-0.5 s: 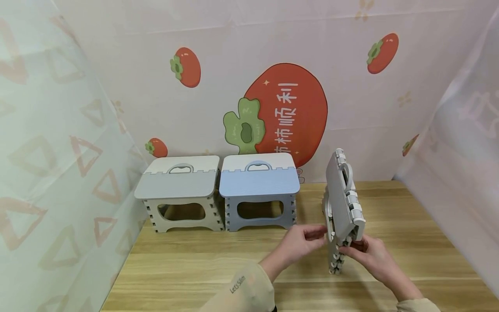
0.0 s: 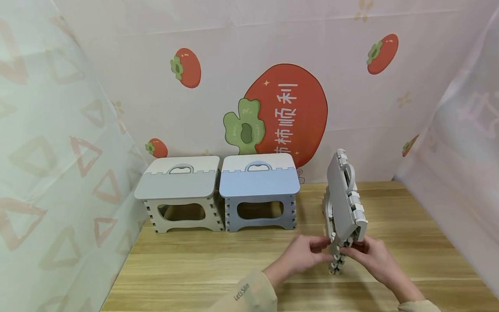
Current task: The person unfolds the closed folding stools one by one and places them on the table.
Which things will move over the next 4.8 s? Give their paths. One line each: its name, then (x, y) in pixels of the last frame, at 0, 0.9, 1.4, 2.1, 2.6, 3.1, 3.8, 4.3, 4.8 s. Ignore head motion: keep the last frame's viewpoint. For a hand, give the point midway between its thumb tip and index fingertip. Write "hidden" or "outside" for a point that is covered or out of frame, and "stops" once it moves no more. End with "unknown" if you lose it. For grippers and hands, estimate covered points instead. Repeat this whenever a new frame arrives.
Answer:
left hand: (330, 251) (337, 249) (342, 247) (341, 248) (341, 249) (338, 249) (335, 249) stops
right hand: (339, 244) (340, 244) (340, 245) (341, 247) (345, 247) (346, 247) (349, 249) stops

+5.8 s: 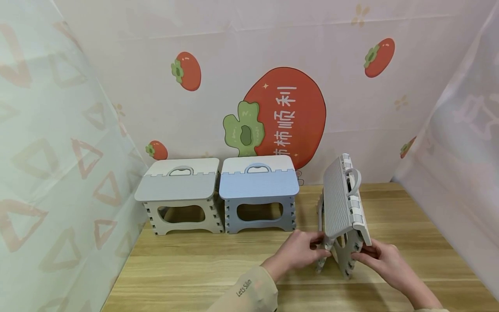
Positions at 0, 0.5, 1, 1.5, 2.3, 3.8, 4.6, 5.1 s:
right hand: (351, 250) (351, 250) (352, 250) (353, 249) (355, 249) (360, 251) stops

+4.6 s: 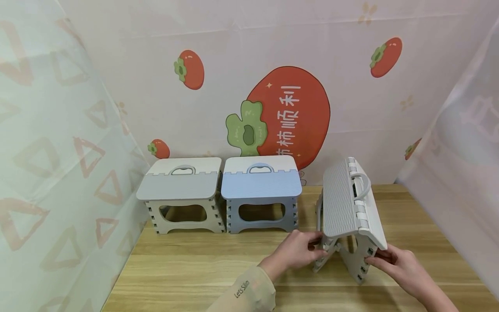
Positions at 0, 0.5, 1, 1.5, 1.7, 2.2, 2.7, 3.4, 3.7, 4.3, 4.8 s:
right hand: (366, 254) (367, 254) (369, 255) (370, 254) (370, 254) (371, 254) (373, 254) (375, 254) stops

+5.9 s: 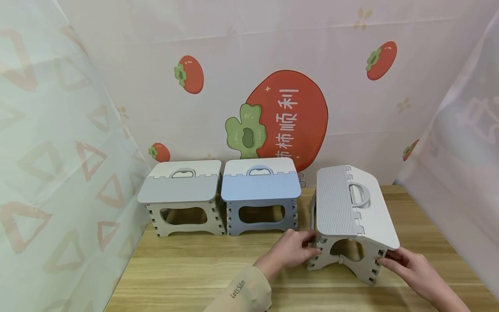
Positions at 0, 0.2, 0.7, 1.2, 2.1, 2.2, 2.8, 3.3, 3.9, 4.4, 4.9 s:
left hand: (318, 245) (318, 245) (317, 243) (309, 229) (336, 218) (338, 219) (340, 221) (340, 221) (341, 222) (337, 216) (326, 204)
right hand: (377, 255) (377, 255) (378, 254) (393, 242) (377, 215) (374, 215) (366, 217) (364, 218) (363, 217) (363, 217) (350, 231)

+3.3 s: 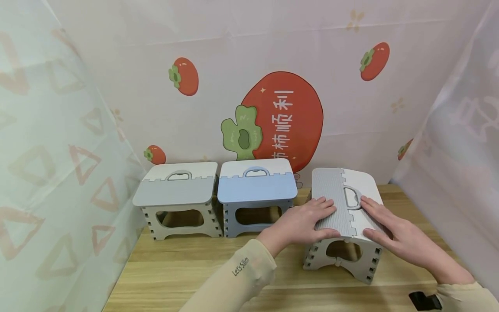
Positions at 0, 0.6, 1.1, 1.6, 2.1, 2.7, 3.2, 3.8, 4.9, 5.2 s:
gray and white folding stool: (348, 219) (347, 219) (346, 218) (343, 217) (345, 218) (350, 218) (352, 219) (355, 219) (359, 219) (361, 219)
left hand: (336, 222) (336, 222) (333, 217) (322, 204) (321, 209) (327, 220) (331, 224) (338, 230) (330, 215) (331, 218)
right hand: (359, 218) (358, 217) (358, 217) (345, 231) (352, 234) (364, 237) (365, 239) (356, 242) (363, 246) (372, 244)

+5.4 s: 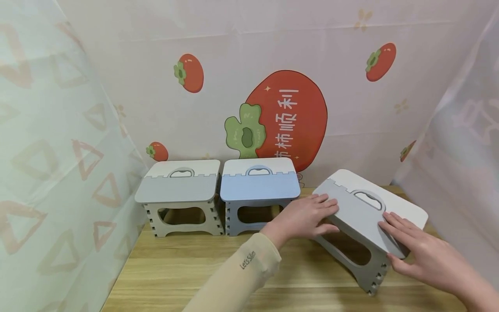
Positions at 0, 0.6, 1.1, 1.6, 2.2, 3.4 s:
gray and white folding stool: (364, 218) (362, 212) (360, 205) (356, 199) (347, 193) (340, 187)
right hand: (380, 242) (383, 229) (388, 222) (385, 211) (373, 203) (363, 194)

